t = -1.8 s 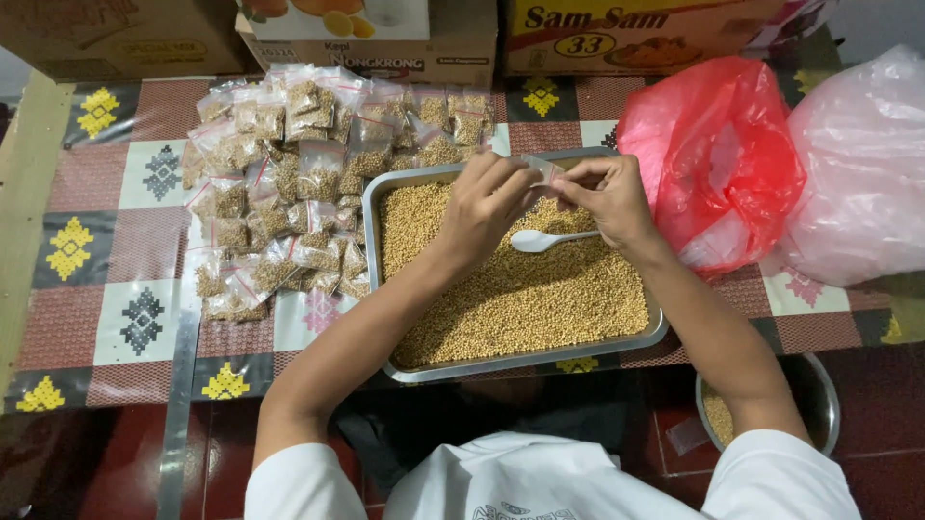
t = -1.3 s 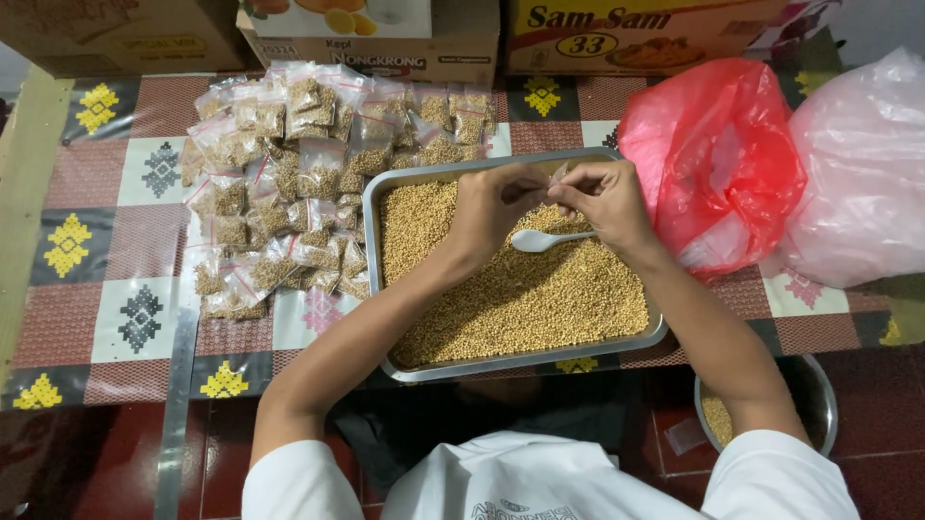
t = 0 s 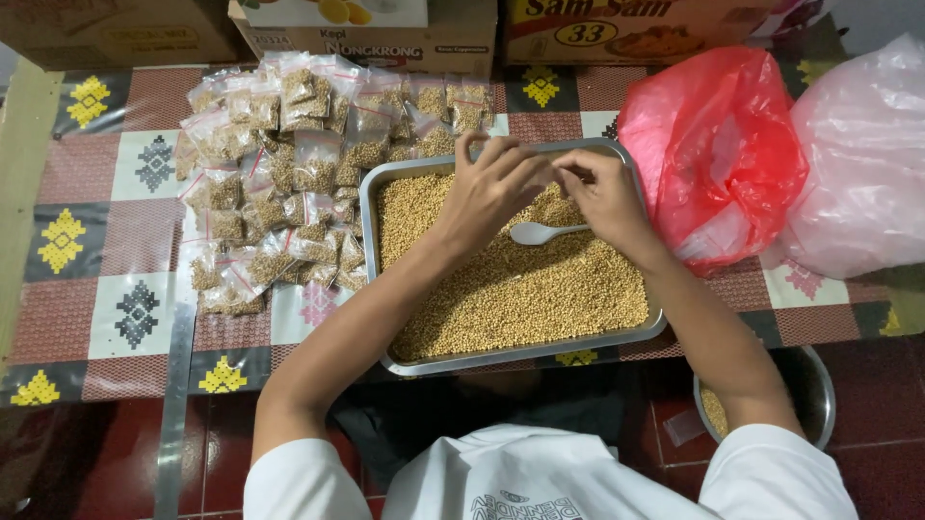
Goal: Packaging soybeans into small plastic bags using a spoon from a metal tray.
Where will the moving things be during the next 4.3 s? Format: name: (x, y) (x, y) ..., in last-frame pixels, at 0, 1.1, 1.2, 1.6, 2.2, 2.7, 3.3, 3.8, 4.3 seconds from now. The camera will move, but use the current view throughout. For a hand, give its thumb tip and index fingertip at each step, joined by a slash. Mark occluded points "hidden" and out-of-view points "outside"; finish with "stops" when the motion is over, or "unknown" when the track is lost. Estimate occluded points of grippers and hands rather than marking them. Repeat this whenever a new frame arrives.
white plastic spoon: (545, 233) (539, 196) (536, 212) (544, 234) (575, 196) (562, 193) (572, 177) (540, 228) (544, 227)
small clear zip bag: (549, 175) (513, 161) (512, 161) (516, 180) (515, 202) (514, 200) (511, 192) (518, 196) (525, 191)
left hand: (539, 179)/(547, 158) (518, 167)/(521, 139) (516, 167)/(521, 139) (523, 194)/(528, 165) (517, 213)/(525, 185) (527, 221)/(528, 193) (532, 208)/(532, 180) (507, 200)/(528, 162) (512, 185)/(508, 153)
right hand: (559, 167)/(547, 169) (570, 197)/(563, 188) (570, 207)/(563, 200) (565, 222)/(555, 220) (607, 188)/(600, 184) (591, 170)/(605, 181) (623, 153)/(620, 159) (566, 230)/(569, 222) (547, 192)/(542, 188)

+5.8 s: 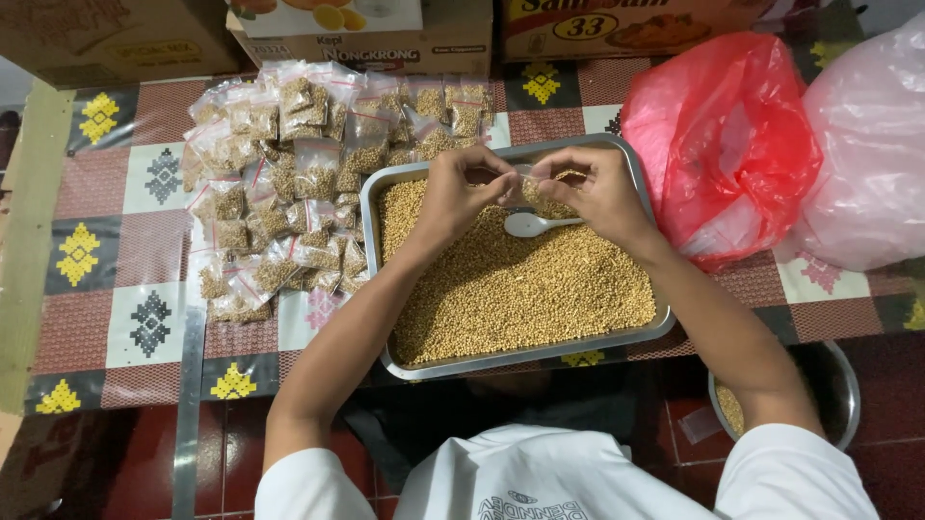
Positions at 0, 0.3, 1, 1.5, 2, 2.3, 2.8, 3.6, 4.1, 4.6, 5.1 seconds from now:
small clear zip bag: (526, 189) (525, 196) (528, 194) (527, 192) (493, 167) (476, 136) (286, 119) hidden hidden hidden hidden
small clear zip bag: hidden hidden hidden hidden hidden hidden hidden hidden hidden (552, 154) (545, 209)
left hand: (515, 178)/(514, 172) (519, 189)/(521, 185) (521, 185)/(517, 182) (522, 192)/(521, 175) (492, 145)/(489, 129) (482, 147)/(466, 101) (309, 87)/(298, 89) (266, 93)/(272, 104) (276, 96)/(275, 97) (476, 168)/(476, 132) (538, 225)/(545, 204)
right hand: (537, 185)/(538, 170) (535, 190)/(537, 182) (542, 185)/(542, 182) (541, 187)/(544, 186) (701, 98)/(694, 75) (744, 121)/(735, 117) (721, 123)/(718, 113) (706, 115)/(699, 109) (769, 88)/(760, 85) (573, 166)/(573, 162) (526, 222)/(539, 221)

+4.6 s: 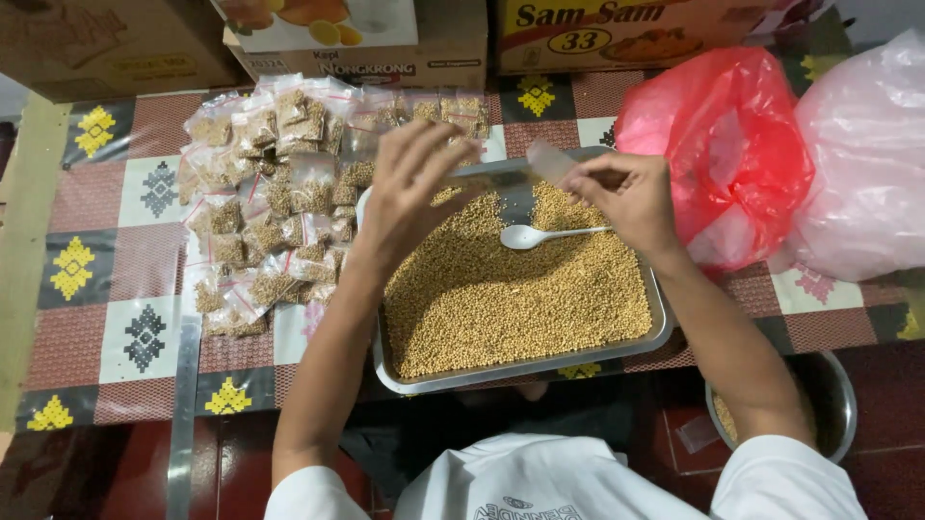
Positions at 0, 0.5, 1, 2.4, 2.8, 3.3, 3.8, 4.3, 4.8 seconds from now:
white plastic spoon: (539, 235) (539, 235) (539, 235) (540, 234) (553, 197) (536, 245) (552, 250) (571, 203) (552, 197)
small clear zip bag: (552, 165) (545, 219) (528, 217) (478, 175) (470, 169) (481, 179) (494, 205) (504, 212) (500, 214)
left hand: (478, 179)/(478, 144) (539, 235)/(546, 214) (524, 230)/(532, 203) (483, 187)/(488, 151) (480, 180)/(485, 148) (482, 190)/(491, 157) (497, 216)/(513, 188) (505, 228)/(517, 193) (503, 225)/(514, 190)
right hand: (573, 177)/(573, 172) (526, 232)/(540, 230) (537, 221)/(535, 224) (566, 234)/(563, 228) (578, 195)/(577, 188) (555, 236)/(550, 234) (573, 239)/(561, 235) (598, 193)/(589, 186) (581, 175)/(579, 173)

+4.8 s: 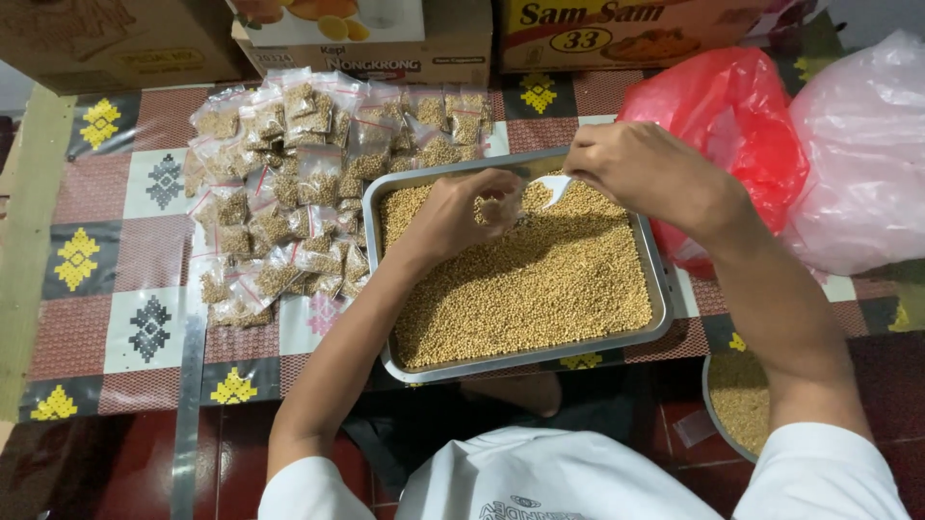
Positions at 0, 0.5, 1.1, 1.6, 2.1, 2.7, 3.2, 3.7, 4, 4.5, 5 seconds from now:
white plastic spoon: (552, 186) (560, 198) (540, 240) stops
small clear zip bag: (500, 207) (492, 201) (506, 210) (515, 204) (506, 210) (515, 208) (506, 193) (252, 88) (255, 113) hidden hidden
left hand: (503, 218)/(514, 183) (506, 216)/(514, 179) (507, 218)/(500, 190) (500, 191)/(498, 178) (502, 206)/(496, 182) (513, 216)/(508, 184) (500, 204)/(499, 176) (261, 104)/(243, 78) (249, 116)/(236, 88) (251, 111)/(257, 102) (259, 114)/(254, 100)
right hand: (580, 167)/(578, 165) (595, 186)/(592, 174) (526, 226)/(530, 215) (530, 194)/(528, 188) (516, 206)/(516, 203) (525, 194)/(531, 198) (529, 176)/(530, 172) (722, 136)/(713, 131) (722, 124)/(684, 145) (699, 122)/(699, 128) (680, 121)/(683, 133)

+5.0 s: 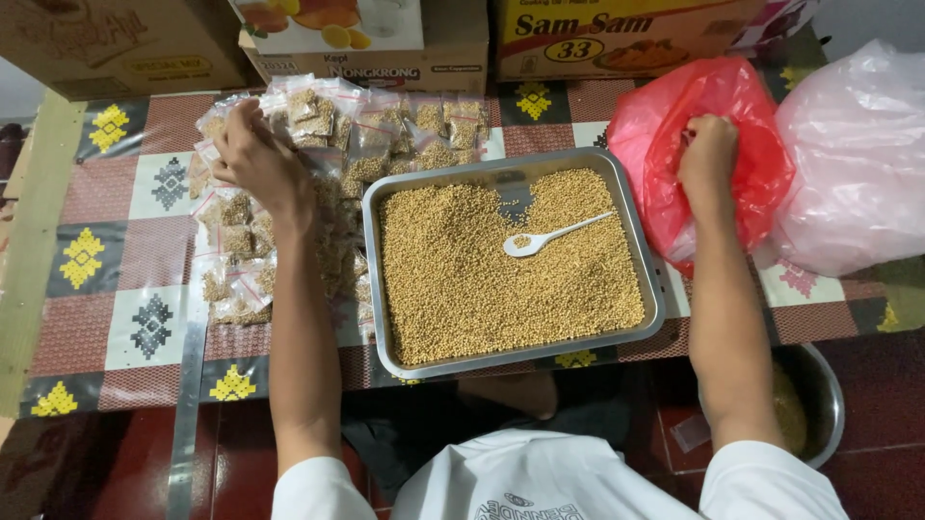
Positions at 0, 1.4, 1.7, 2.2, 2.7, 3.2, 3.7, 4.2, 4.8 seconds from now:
white plastic spoon: (543, 238) (543, 238) (543, 238) (543, 238) (543, 238) (543, 238) (543, 238) (541, 240) (548, 197)
small clear zip bag: hidden (536, 211) (515, 203) (522, 191) (536, 193) (527, 204) (537, 203) (494, 179) (483, 171)
left hand: (267, 117)/(263, 103) (527, 225)/(529, 177) (513, 221)/(513, 197) (515, 193)/(512, 159) (524, 208)/(524, 190) (519, 209)/(528, 192) (528, 212)/(539, 188) (500, 193)/(508, 169) (495, 185)/(500, 153)
right hand: (678, 127)/(681, 138) (548, 190)/(552, 154) (556, 182)/(541, 170) (546, 208)/(546, 206) (527, 214)/(534, 216) (535, 200)/(534, 198) (532, 200)/(533, 197) (557, 223)/(554, 212) (572, 198)/(567, 184)

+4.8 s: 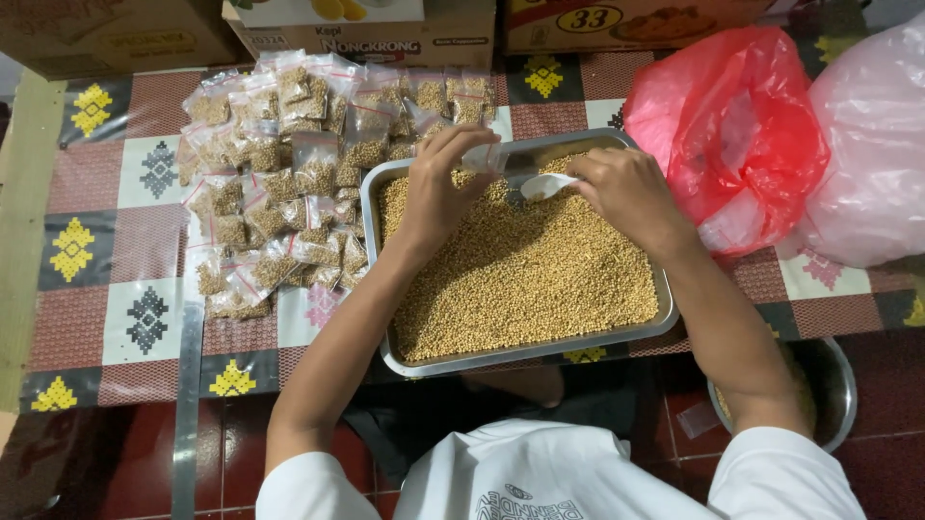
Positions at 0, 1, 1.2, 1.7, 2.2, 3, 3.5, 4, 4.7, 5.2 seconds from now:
white plastic spoon: (552, 183) (548, 225) (561, 204) (555, 184) (548, 187) (541, 239) stops
small clear zip bag: (483, 157) (502, 193) (501, 197) (499, 200) (500, 194) (507, 203) (515, 187) (517, 193) (517, 209) (522, 204)
left hand: (496, 172)/(501, 138) (508, 209)/(513, 177) (506, 216)/(511, 180) (512, 220)/(516, 182) (513, 218)/(517, 181) (510, 213)/(501, 185) (508, 182)/(507, 174) (502, 182)/(497, 162) (513, 202)/(510, 178) (514, 201)/(509, 177)
right hand: (578, 184)/(573, 169) (570, 213)/(563, 208) (588, 194)/(583, 187) (585, 168)/(590, 167) (580, 154)/(596, 171) (525, 221)/(526, 211) (538, 181)/(535, 174) (537, 182)/(535, 175) (521, 201)/(524, 198) (534, 193)/(534, 192)

